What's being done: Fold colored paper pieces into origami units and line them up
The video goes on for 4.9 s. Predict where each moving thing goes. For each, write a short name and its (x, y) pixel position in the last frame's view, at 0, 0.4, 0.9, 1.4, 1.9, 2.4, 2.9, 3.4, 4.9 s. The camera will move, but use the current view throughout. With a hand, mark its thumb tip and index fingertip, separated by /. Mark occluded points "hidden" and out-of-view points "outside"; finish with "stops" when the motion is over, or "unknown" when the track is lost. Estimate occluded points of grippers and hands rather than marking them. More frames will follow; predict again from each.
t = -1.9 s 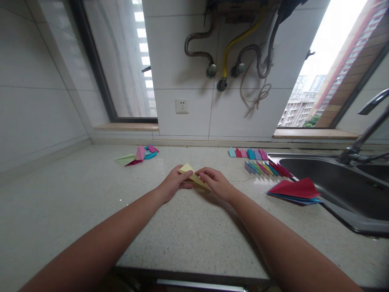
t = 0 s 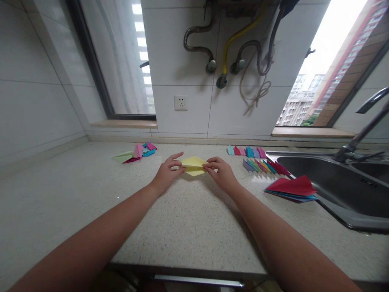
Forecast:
yellow paper airplane: (194, 166) (194, 167) (195, 167) (194, 167) (193, 161) (191, 164) (192, 168) (192, 168) (188, 177)
left hand: (186, 169)/(185, 168) (186, 168)/(187, 165) (188, 170)/(189, 166) (185, 167)/(187, 165) (191, 169)/(193, 169) (190, 170)/(192, 167) (194, 176)/(196, 173) (194, 176)/(195, 174) (187, 173)/(188, 166)
right hand: (205, 168)/(202, 167) (206, 167)/(203, 166) (206, 167)/(203, 167) (206, 167)/(205, 166) (205, 167)/(205, 162) (199, 172)/(201, 168) (196, 176)/(200, 177) (196, 177)/(200, 177) (207, 170)/(207, 165)

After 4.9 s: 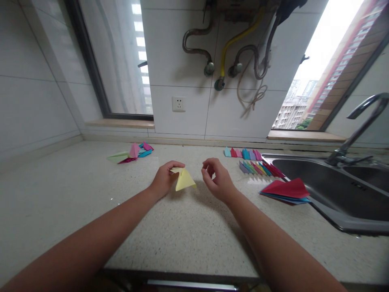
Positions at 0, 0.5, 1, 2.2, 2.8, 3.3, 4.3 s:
yellow paper airplane: (184, 178) (186, 160) (192, 167) (208, 159) (289, 151) (327, 175) (295, 185)
left hand: (184, 174)/(185, 168) (183, 168)/(184, 167) (184, 174)/(186, 174) (186, 174)/(192, 178) (188, 182)/(193, 183) stops
right hand: (204, 172)/(203, 167) (206, 167)/(206, 163) (209, 161)/(209, 157) (217, 158)/(217, 156) (280, 153)/(285, 146) (322, 176)/(329, 173) (304, 176)/(303, 172)

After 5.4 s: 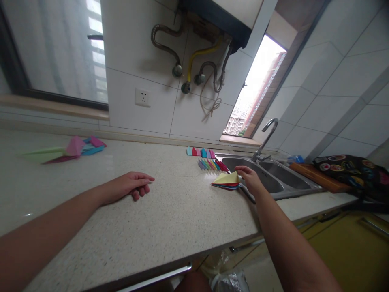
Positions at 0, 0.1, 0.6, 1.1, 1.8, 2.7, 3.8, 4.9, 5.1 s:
light blue origami piece: (88, 147) (88, 147) (88, 147) (88, 147) (88, 147) hidden (155, 162) (159, 169) (158, 168)
left hand: (151, 181)/(155, 181) (151, 181)/(155, 181) (150, 180)/(155, 181) (150, 178)/(155, 179) (80, 158)/(85, 155) (83, 151)/(88, 149) (146, 164)/(149, 161) (150, 171)/(153, 167) (149, 171)/(152, 166)
right hand: (238, 170)/(237, 169) (240, 167)/(239, 166) (206, 155)/(201, 153) (180, 167)/(175, 166) (173, 174)/(169, 174) (171, 177)/(167, 179) (174, 174)/(169, 168) (175, 172)/(170, 164) (175, 173)/(170, 165)

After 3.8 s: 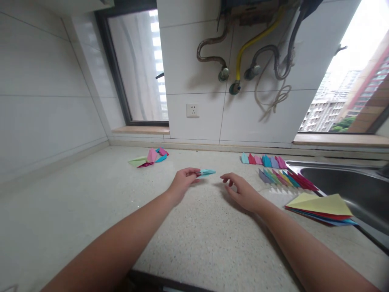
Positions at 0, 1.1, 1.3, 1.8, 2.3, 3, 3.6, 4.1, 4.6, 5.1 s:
light blue origami piece: (206, 173) (210, 180) (210, 179) (212, 182) (214, 180) (214, 185) (215, 187) (215, 194) (214, 197) (214, 197)
left hand: (198, 174)/(200, 171) (202, 181)/(205, 177) (202, 181)/(204, 176) (205, 183)/(207, 179) (210, 187)/(210, 177) (214, 194)/(214, 193) (214, 192)/(214, 191) (215, 194)/(215, 194) stops
right hand: (228, 187)/(221, 180) (228, 185)/(222, 176) (228, 186)/(222, 176) (222, 187)/(220, 182) (219, 186)/(219, 186) (216, 191)/(217, 191) (215, 192)/(218, 193) stops

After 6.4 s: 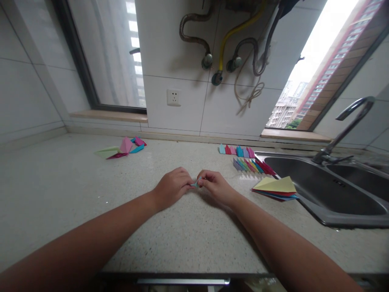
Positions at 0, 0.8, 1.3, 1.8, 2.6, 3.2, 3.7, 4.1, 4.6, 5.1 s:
light blue origami piece: (195, 183) (198, 175) (196, 174) (196, 175) (196, 179) (199, 180) (196, 175) (193, 178) (192, 180) (194, 185)
left hand: (193, 186)/(194, 189) (194, 186)/(196, 179) (192, 184)/(196, 177) (194, 186)/(198, 177) (192, 181)/(194, 181) (193, 183)/(194, 184) (192, 179)/(192, 179) (196, 181)/(195, 179) (194, 179)/(194, 179) (197, 183)/(196, 183)
right hand: (198, 182)/(199, 185) (205, 170)/(203, 170) (200, 174)/(204, 172) (197, 178)/(200, 172) (196, 182)/(196, 178) (196, 184)/(196, 184) (196, 178)/(197, 175) (196, 180)/(197, 180) (197, 180)/(197, 183) (197, 184)/(198, 187)

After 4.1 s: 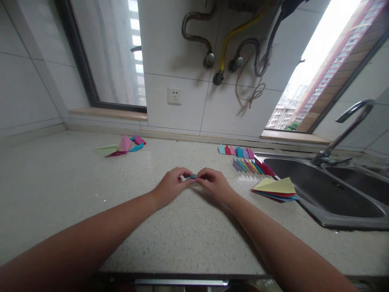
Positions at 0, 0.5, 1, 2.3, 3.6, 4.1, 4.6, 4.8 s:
light blue origami piece: (193, 177) (192, 179) (193, 184) (198, 182) (199, 174) (196, 171) (216, 160) (227, 153)
left hand: (195, 180)/(194, 178) (194, 178)/(194, 178) (197, 182)/(195, 182) (197, 185)/(195, 186) (196, 186)/(196, 180) (197, 184)/(194, 176) (197, 190)/(198, 191) (196, 190)/(196, 194)
right hand: (196, 179)/(196, 179) (197, 179)/(197, 182) (197, 183)/(198, 186) (197, 183)/(197, 184) (200, 174)/(206, 173) (195, 180)/(199, 174) (215, 167)/(217, 164) (226, 159)/(229, 157)

